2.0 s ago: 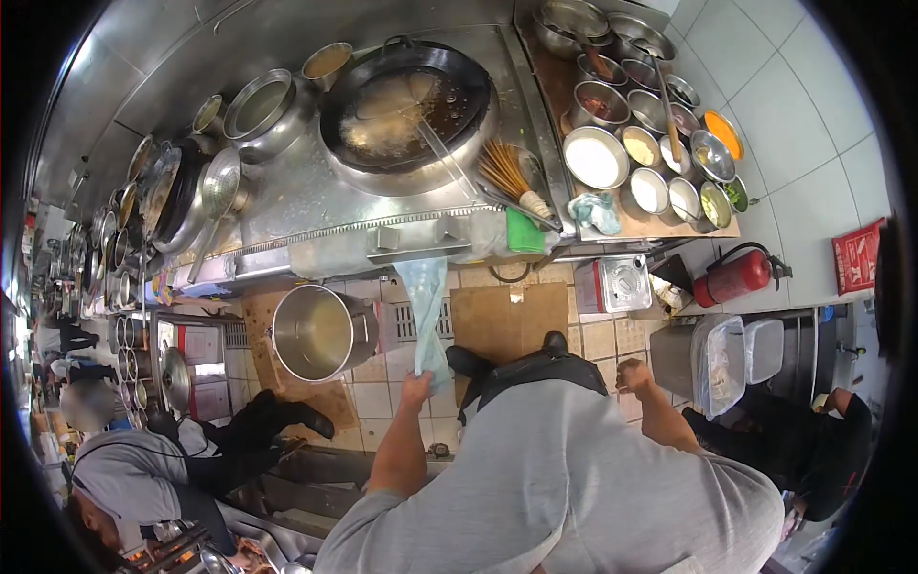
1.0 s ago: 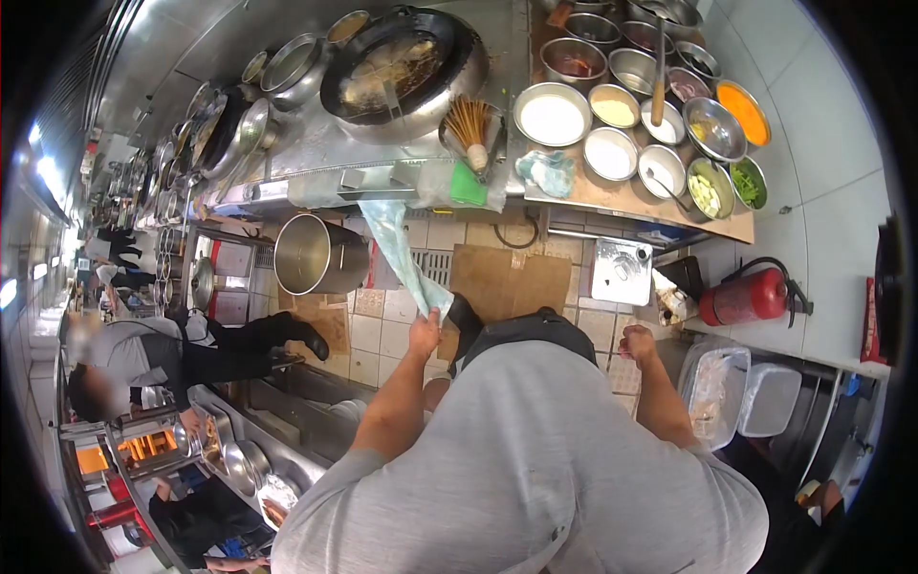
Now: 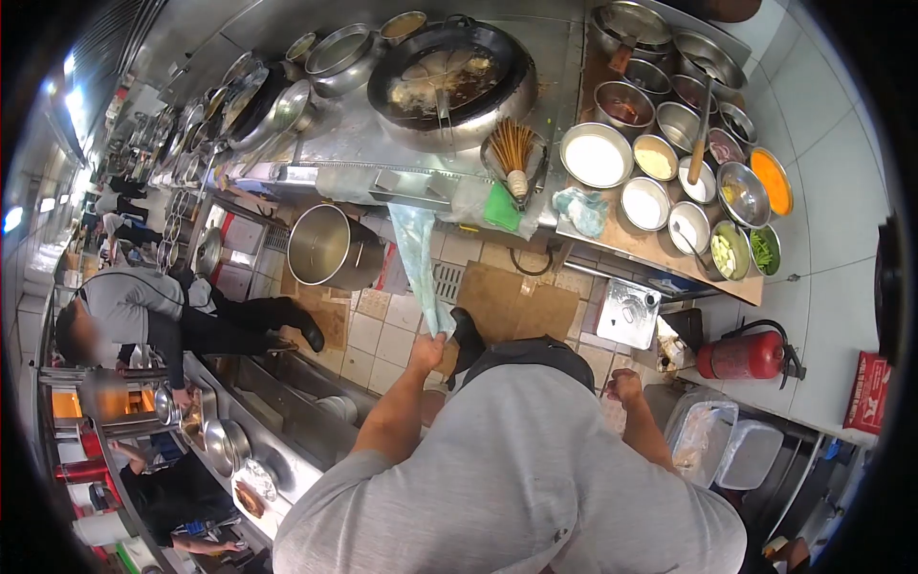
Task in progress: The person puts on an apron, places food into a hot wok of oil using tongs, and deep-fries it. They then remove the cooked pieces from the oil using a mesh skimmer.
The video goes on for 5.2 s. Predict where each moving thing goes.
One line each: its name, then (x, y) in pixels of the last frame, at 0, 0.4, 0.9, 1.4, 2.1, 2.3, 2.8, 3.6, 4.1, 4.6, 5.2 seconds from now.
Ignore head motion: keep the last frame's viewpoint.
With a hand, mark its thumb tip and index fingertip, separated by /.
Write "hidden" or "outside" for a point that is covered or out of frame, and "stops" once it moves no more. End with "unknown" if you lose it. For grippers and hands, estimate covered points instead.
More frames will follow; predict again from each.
light blue towel: (417, 258) (416, 259) (417, 222) stops
large wooden-handled strainer: (630, 32) (630, 32) (630, 32) (630, 32) (630, 32) (630, 32) (630, 32) (628, 27) (494, 23) (279, 148) (306, 145)
wire-handled mesh skimmer: (440, 79) (440, 79) (440, 79) (440, 79) (440, 79) (440, 79) (440, 79) (440, 79) (440, 79) (440, 79) (457, 25)
left hand: (443, 334)/(437, 340) (441, 335)/(439, 344) (471, 383)/(463, 391) (514, 369)/(502, 369) (548, 378)/(545, 370) (488, 356)/(485, 351) (415, 326)/(417, 324) (442, 269)/(443, 268) (445, 154)/(453, 144) (343, 187)/(339, 183) (351, 211)/(345, 205)
right hand: (616, 375)/(611, 374) (610, 384)/(606, 386) (605, 380)/(598, 387) (614, 429)/(612, 427) (641, 430)/(636, 434) (662, 332)/(657, 332) (507, 215)/(506, 213) (614, 42)/(609, 50) (485, 113)/(487, 104) (427, 136)/(445, 125) (487, 69)/(489, 66)

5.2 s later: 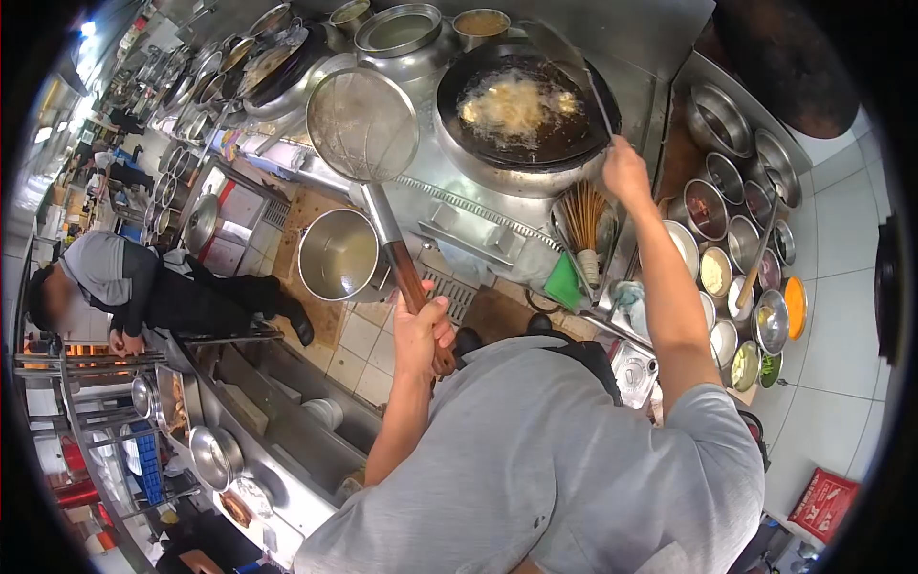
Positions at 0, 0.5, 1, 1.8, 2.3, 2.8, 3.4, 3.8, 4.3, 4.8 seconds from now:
large wooden-handled strainer: (369, 165) (384, 158) (397, 170) (396, 185) (401, 190) (416, 184) stops
wire-handled mesh skimmer: (565, 57) (577, 91) (550, 69) (522, 82) (498, 95) (507, 105) (500, 107) (441, 100) (519, 92) (508, 107)
golden fried food pieces: (516, 106) (516, 106) (516, 106) (478, 110) (479, 123) (476, 126) (471, 124) (419, 145) (431, 160) (436, 160)
left hand: (443, 299)/(431, 284) (454, 297)/(440, 283) (457, 303)/(442, 289) (453, 312)/(439, 298) (452, 313)/(440, 302) (459, 299)/(449, 288) (459, 295)/(451, 283) stops
right hand: (614, 150)/(613, 141) (608, 161)/(603, 159) (589, 138)/(582, 135) (540, 155)/(538, 146) (563, 187)/(555, 173) (567, 197)/(561, 186) (553, 201)/(544, 188) (522, 225)/(514, 206) (590, 207)/(585, 188) (581, 218)/(574, 203)

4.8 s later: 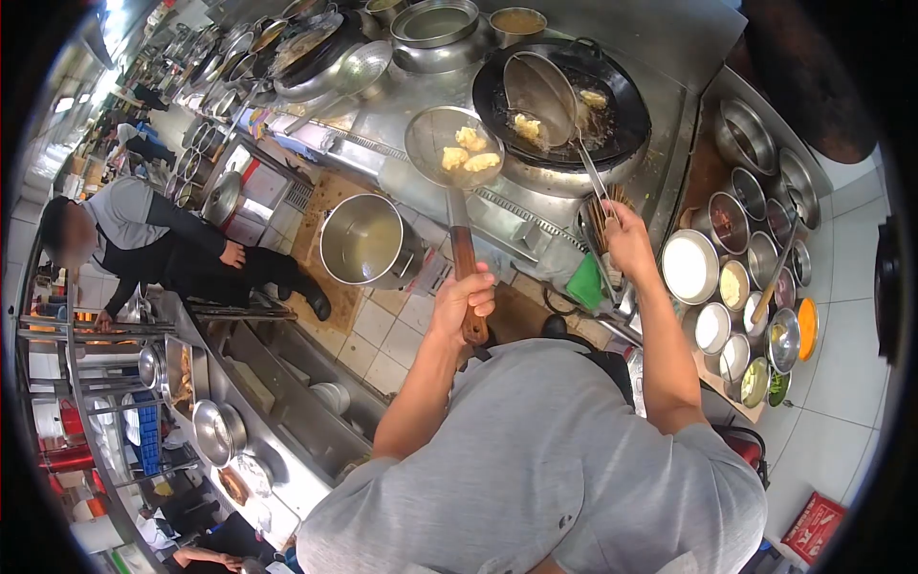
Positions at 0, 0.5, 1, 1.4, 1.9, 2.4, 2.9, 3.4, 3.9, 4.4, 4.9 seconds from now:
large wooden-handled strainer: (455, 172) (456, 172) (456, 172) (454, 169) (447, 168) (458, 165) (465, 150) (474, 138) (434, 123) (269, 306) (203, 458)
wire-handled mesh skimmer: (545, 105) (502, 91) (621, 80) (602, 87) (517, 67) (553, 55) (758, 122) (749, 135) stops
golden fried food pieces: (469, 151) (472, 148) (468, 148) (465, 145) (458, 144) (466, 141) (469, 125) (476, 112) (437, 105) (253, 270) (189, 451)
left hand: (486, 280)/(480, 267) (486, 277)/(480, 266) (484, 279)/(481, 268) (482, 279)/(481, 265) (478, 271)/(476, 259) (472, 267)/(478, 256) (475, 264)/(480, 248) (481, 253)/(491, 239) (451, 181)/(454, 184) (358, 383)/(355, 368) (235, 456)/(244, 468)
right hand: (611, 218)/(605, 203) (585, 226)/(577, 209) (658, 174)/(657, 160) (640, 168)/(635, 157) (591, 197)/(584, 179) (625, 207)/(622, 188) (755, 185)/(752, 175) (757, 193)/(755, 194) (779, 218)/(781, 218) (661, 185)/(661, 173) (568, 166)/(566, 154)

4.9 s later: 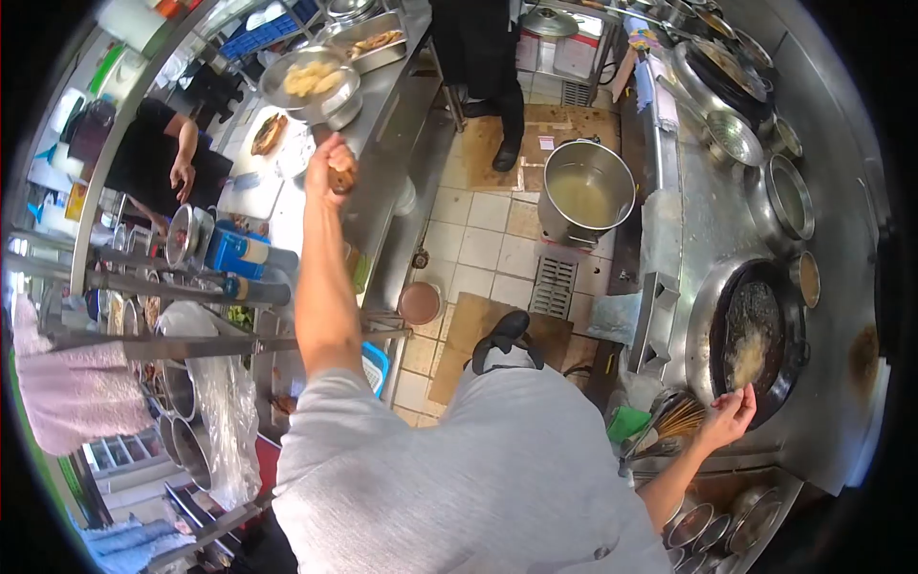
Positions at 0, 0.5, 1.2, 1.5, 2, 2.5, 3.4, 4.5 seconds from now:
large wooden-handled strainer: (316, 98) (302, 99) (290, 144) (315, 108) (714, 230) (785, 340) (787, 349) hidden
wire-handled mesh skimmer: (757, 519) (757, 519) (757, 519) (757, 519) (757, 524) (791, 468) (763, 393) (769, 377)
golden fried food pieces: (311, 77) (332, 125) (332, 125) (332, 125) (332, 125) (332, 125) (332, 125) hidden
left hand: (336, 135)/(328, 151) (338, 163)/(337, 165) (327, 209)/(326, 215) (352, 210)/(350, 214) (590, 303)/(603, 301) (673, 373)/(680, 370) (674, 380)/(682, 373) unknown
right hand: (743, 392)/(749, 386) (718, 419)/(721, 414) (726, 429)/(730, 425) (749, 491)/(755, 495) (718, 529)/(714, 531) (718, 523)/(726, 515) (715, 466)/(720, 456) (747, 481)/(757, 461)

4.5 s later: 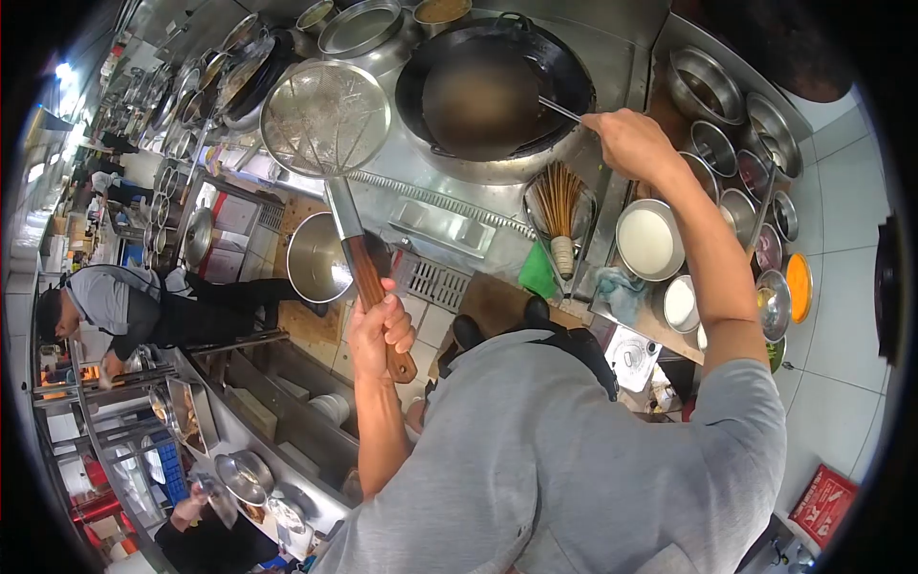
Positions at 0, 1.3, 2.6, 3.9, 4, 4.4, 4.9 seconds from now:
large wooden-handled strainer: hidden (326, 151) (723, 87) (717, 107) stops
wire-handled mesh skimmer: (495, 95) (478, 75) (479, 102) stops
bamboo wok brush: (559, 215) (559, 215) (559, 215) (566, 204) (573, 199) (645, 245) (772, 419)
right hand: (612, 137)/(588, 119) (565, 153)/(553, 131) (723, 152)/(724, 156) (564, 238)/(575, 233) (569, 236)/(581, 233) (632, 318)/(662, 289) (760, 424)/(767, 426)

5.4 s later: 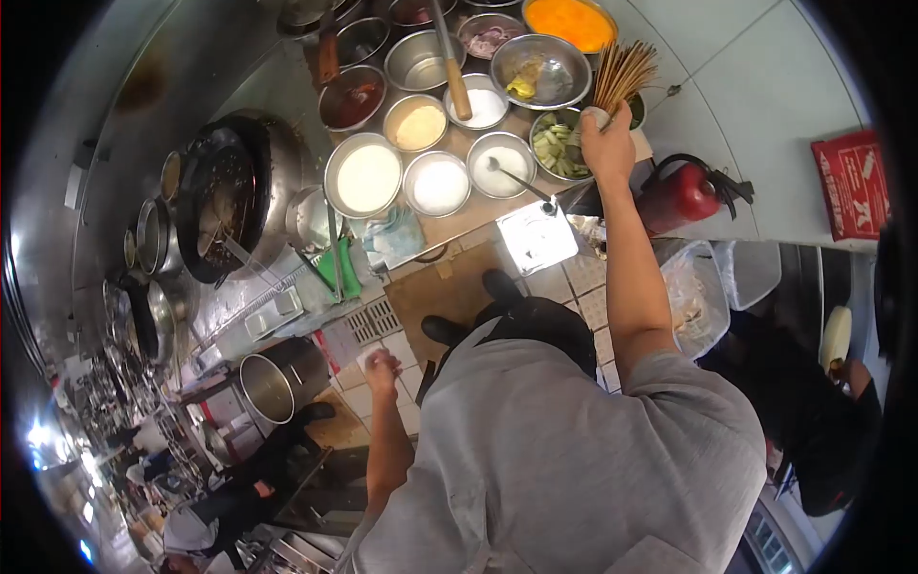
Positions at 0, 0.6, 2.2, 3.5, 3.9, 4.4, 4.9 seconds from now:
bamboo wok brush: (614, 89) (593, 105) (575, 124) stops
small steel pan: (311, 218) (311, 218) (297, 232) (237, 237) (144, 314) (186, 356) (172, 362)
metal tongs: (314, 267) (314, 267) (296, 264) (270, 225) (169, 299) (195, 345) (179, 353)
left hand: (381, 349)/(383, 350) (402, 383)/(398, 380) (422, 423)/(417, 417) (424, 425)/(424, 426) (429, 443)/(427, 442) (396, 471)/(398, 470) (405, 466)/(408, 465)
right hand: (588, 113)/(625, 105) (560, 130)/(614, 115) (304, 268)/(307, 229) (296, 241)/(311, 238) (183, 305)/(190, 278) (194, 344)/(195, 333) (189, 359)/(191, 345)

